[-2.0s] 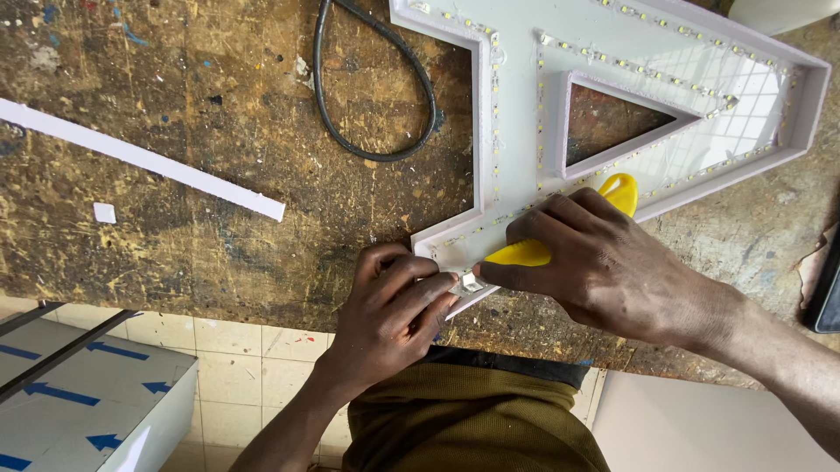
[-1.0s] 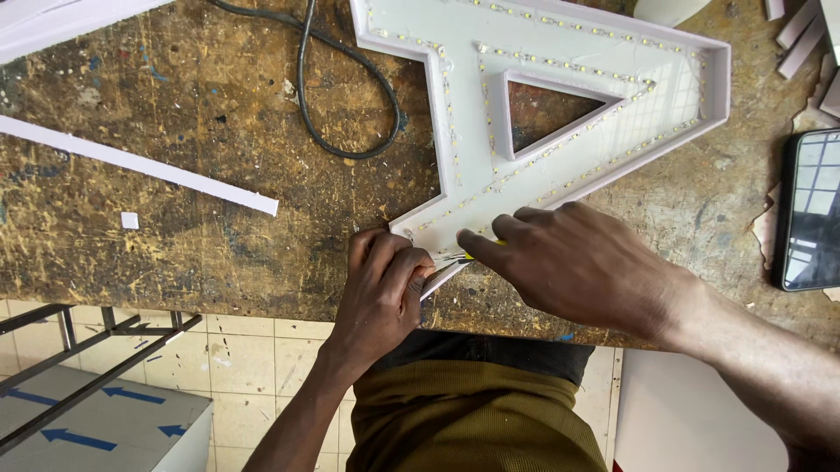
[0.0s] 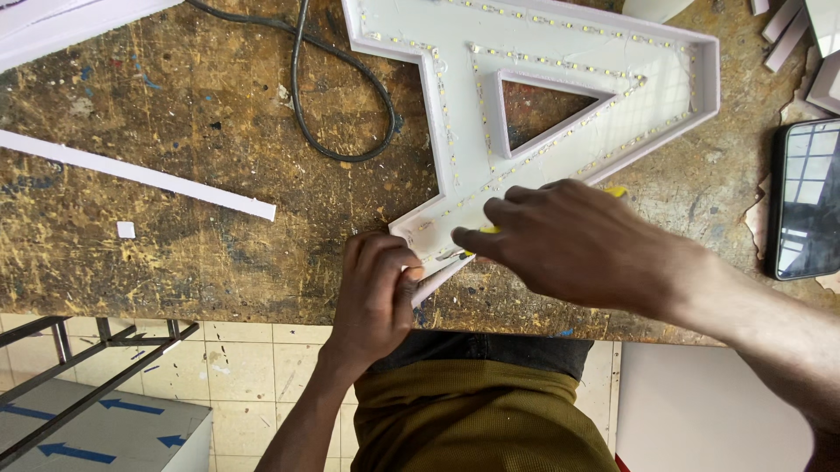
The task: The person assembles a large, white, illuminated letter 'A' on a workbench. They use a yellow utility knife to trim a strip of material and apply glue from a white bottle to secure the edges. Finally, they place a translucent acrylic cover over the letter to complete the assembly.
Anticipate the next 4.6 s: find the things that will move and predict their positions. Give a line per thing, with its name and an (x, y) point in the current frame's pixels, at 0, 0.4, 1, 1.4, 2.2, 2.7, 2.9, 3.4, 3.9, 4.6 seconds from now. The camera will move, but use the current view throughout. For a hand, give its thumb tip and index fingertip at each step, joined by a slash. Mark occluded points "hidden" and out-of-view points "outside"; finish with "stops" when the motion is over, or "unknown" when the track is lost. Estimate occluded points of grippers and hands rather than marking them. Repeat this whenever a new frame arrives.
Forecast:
large white letter A with LED strips: (483, 118) (484, 120) (490, 119) (491, 119) (525, 91) (524, 88) stops
yellow utility knife: (505, 233) (545, 270) (666, 215) (667, 218) (584, 283) (524, 311) (524, 313) (523, 312) (519, 312) (503, 297)
left hand: (410, 270)/(413, 270) (382, 267)/(380, 261) (434, 271)/(447, 267) (436, 269)/(446, 272) (484, 285)/(479, 282) (480, 283)/(476, 288) stops
right hand: (500, 252)/(474, 240) (548, 292)/(513, 261) (596, 246)/(598, 211) (617, 238)/(607, 213) (576, 300)/(577, 257) (526, 327)/(514, 291) (524, 326)/(514, 292) (525, 327)/(511, 291) (523, 326)/(512, 288) (516, 321)/(503, 279)

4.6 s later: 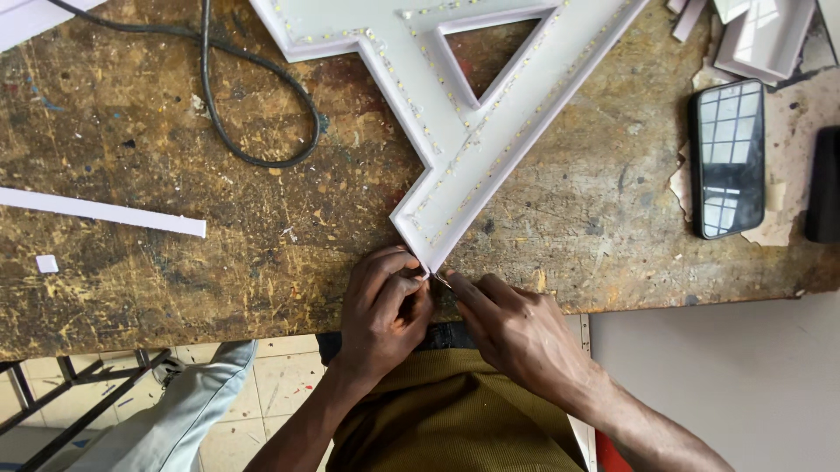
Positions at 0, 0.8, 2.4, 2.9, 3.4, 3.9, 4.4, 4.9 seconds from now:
yellow utility knife: (453, 288) (630, 246) (703, 229) stops
white glue bottle: hidden outside hidden hidden (620, 40) (527, 49) (461, 71) (466, 62)
left hand: (422, 279)/(416, 288) (429, 272)/(437, 273) (451, 239)/(470, 215) (441, 243)/(466, 216) (439, 249)/(470, 218) (444, 254)/(466, 212) (456, 240)/(465, 221) (450, 237)/(464, 219)
right hand: (463, 311)/(446, 272) (589, 242)/(603, 201) unknown

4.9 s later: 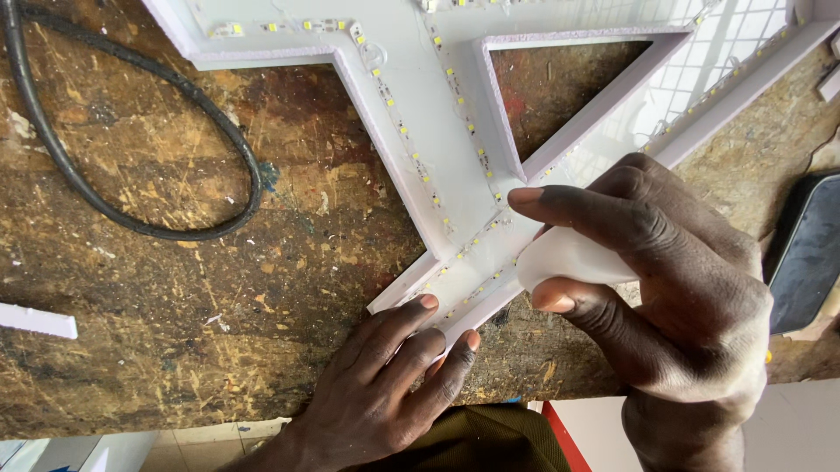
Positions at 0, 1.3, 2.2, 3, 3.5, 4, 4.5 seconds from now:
large white letter A with LED strips: (475, 121) (473, 120) (474, 119) (482, 113) (494, 109) (496, 108) (487, 110)
white glue bottle: (564, 261) (550, 259) (619, 205) (478, 306) (449, 325) (423, 341) (550, 294)
left hand: (451, 359)/(472, 335) (458, 361)/(473, 340) (460, 368)/(472, 340) (451, 368)/(456, 352) (450, 371)/(452, 357) (442, 386)/(451, 361) (444, 356)/(446, 344)
right hand: (544, 289)/(529, 199) (516, 278)/(493, 204) (583, 229)/(577, 133) (456, 338)/(427, 264) (421, 355)/(399, 291) (405, 374)/(385, 319) (542, 324)/(563, 250)

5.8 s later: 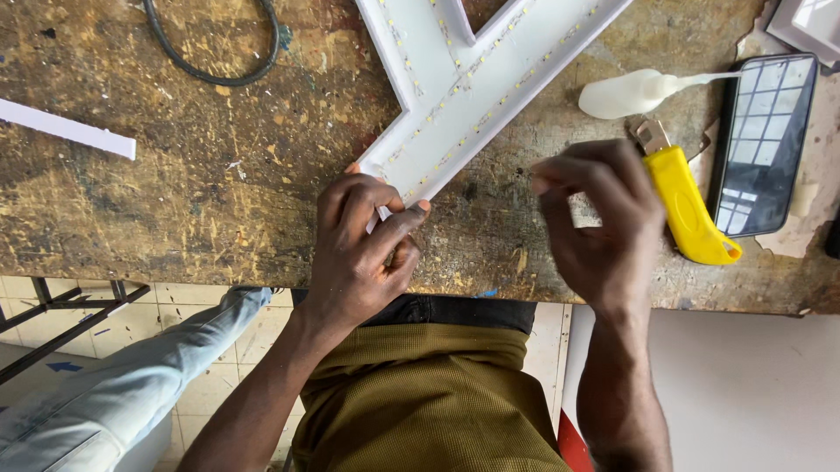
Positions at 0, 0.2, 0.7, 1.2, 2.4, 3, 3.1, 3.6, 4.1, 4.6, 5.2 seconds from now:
large white letter A with LED strips: (446, 46) (450, 47) (451, 56) (447, 57) (451, 35) (453, 1) (448, 14) (434, 24) (438, 7) stops
small white plastic scrap: hidden hidden hidden hidden hidden hidden hidden hidden (465, 213) (471, 180) (461, 180)
left hand: (392, 224)/(419, 214) (390, 231)/(421, 211) (383, 239)/(406, 209) (382, 235)/(407, 226) (390, 234)/(404, 230) (380, 243)/(404, 235) (373, 243)/(396, 235) (358, 220)/(397, 242) (379, 239)/(399, 232) (403, 238)/(409, 232) (395, 232)/(402, 234)
right hand: (548, 173)/(540, 176) (460, 198)/(447, 190) (439, 193)/(431, 202) (433, 195)/(430, 202) (494, 229)/(489, 221) (584, 235)/(578, 224) (582, 240)/(577, 230) (397, 256)/(381, 236) (471, 223)/(470, 223) (485, 183)/(474, 184) (470, 196)/(464, 202)

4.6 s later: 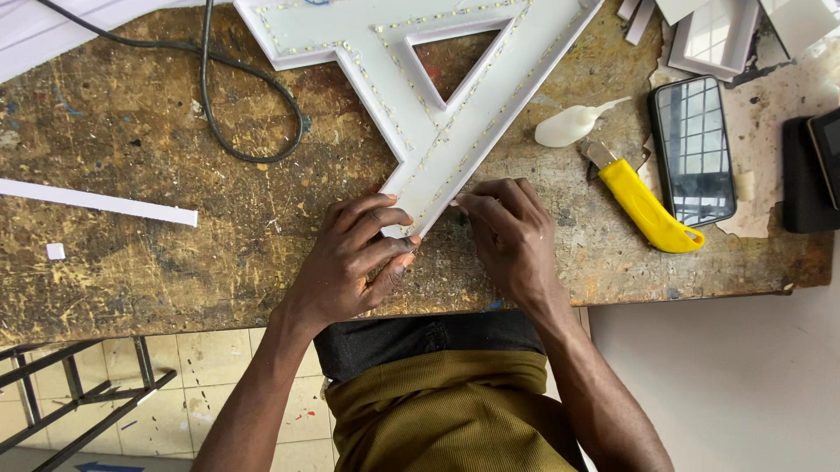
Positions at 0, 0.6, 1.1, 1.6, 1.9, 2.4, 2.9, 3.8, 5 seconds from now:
large white letter A with LED strips: (409, 81) (410, 79) (410, 77) (412, 82) (413, 85) (406, 86) (405, 82) (421, 88) (417, 97)
small white plastic scrap: (455, 202) (450, 207) (431, 248) (466, 218) (477, 183) (476, 222) (495, 217) (508, 214) hidden
left hand: (408, 256)/(412, 252) (400, 253)/(407, 255) (399, 254)/(407, 257) (400, 258)/(407, 257) (402, 259)/(409, 258) (408, 246)/(412, 247) (423, 227)/(427, 225) (430, 235)/(434, 220) (426, 233)/(433, 231)
right hand: (467, 203)/(459, 204) (459, 219)/(455, 224) (442, 259)/(434, 254) (476, 221)/(472, 214) (484, 190)/(482, 185) (488, 233)/(483, 231) (505, 218)/(501, 212) (519, 221)/(506, 206) (545, 155)/(587, 102)

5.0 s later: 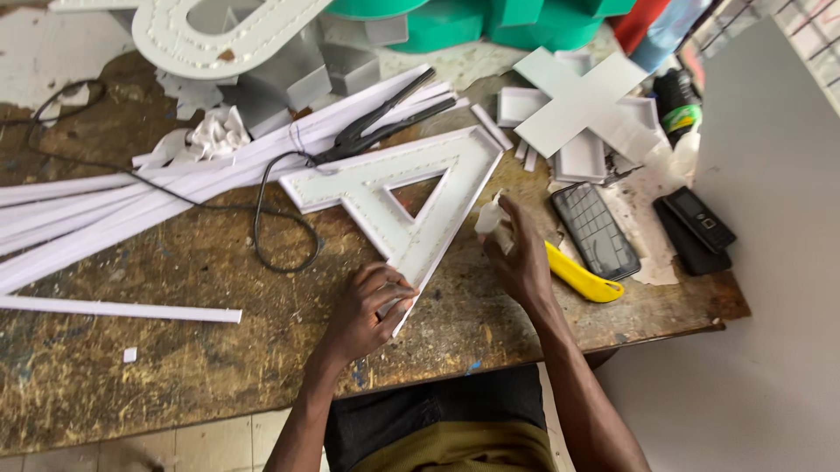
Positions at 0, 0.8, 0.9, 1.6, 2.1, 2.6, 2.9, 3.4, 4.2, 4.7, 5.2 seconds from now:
large white letter A with LED strips: (390, 210) (382, 198) (379, 202) (370, 205) (370, 203) (370, 201) (372, 202) (384, 205) (391, 205) stops
white glue bottle: (490, 219) (482, 269) (486, 272) (433, 304) (428, 305) (431, 305) (434, 314) (502, 266) (488, 259) (479, 253) (479, 253)
left hand: (407, 299)/(412, 298) (380, 293)/(390, 288) (380, 301)/(386, 295) (379, 304)/(382, 303) (379, 304)/(381, 304) (379, 301)/(381, 302) (378, 301)/(382, 301) (386, 325)/(395, 319) (404, 332)/(411, 325) (401, 332)/(404, 330) (404, 334)/(402, 332)
right hand: (482, 236)/(499, 200) (483, 270)/(485, 260) (487, 270)/(485, 261) (418, 312)/(421, 291) (410, 314)/(414, 294) (414, 315)/(416, 294) (418, 322)/(421, 299) (483, 272)/(505, 257) (474, 264)/(488, 249) (488, 266)/(492, 234) unknown

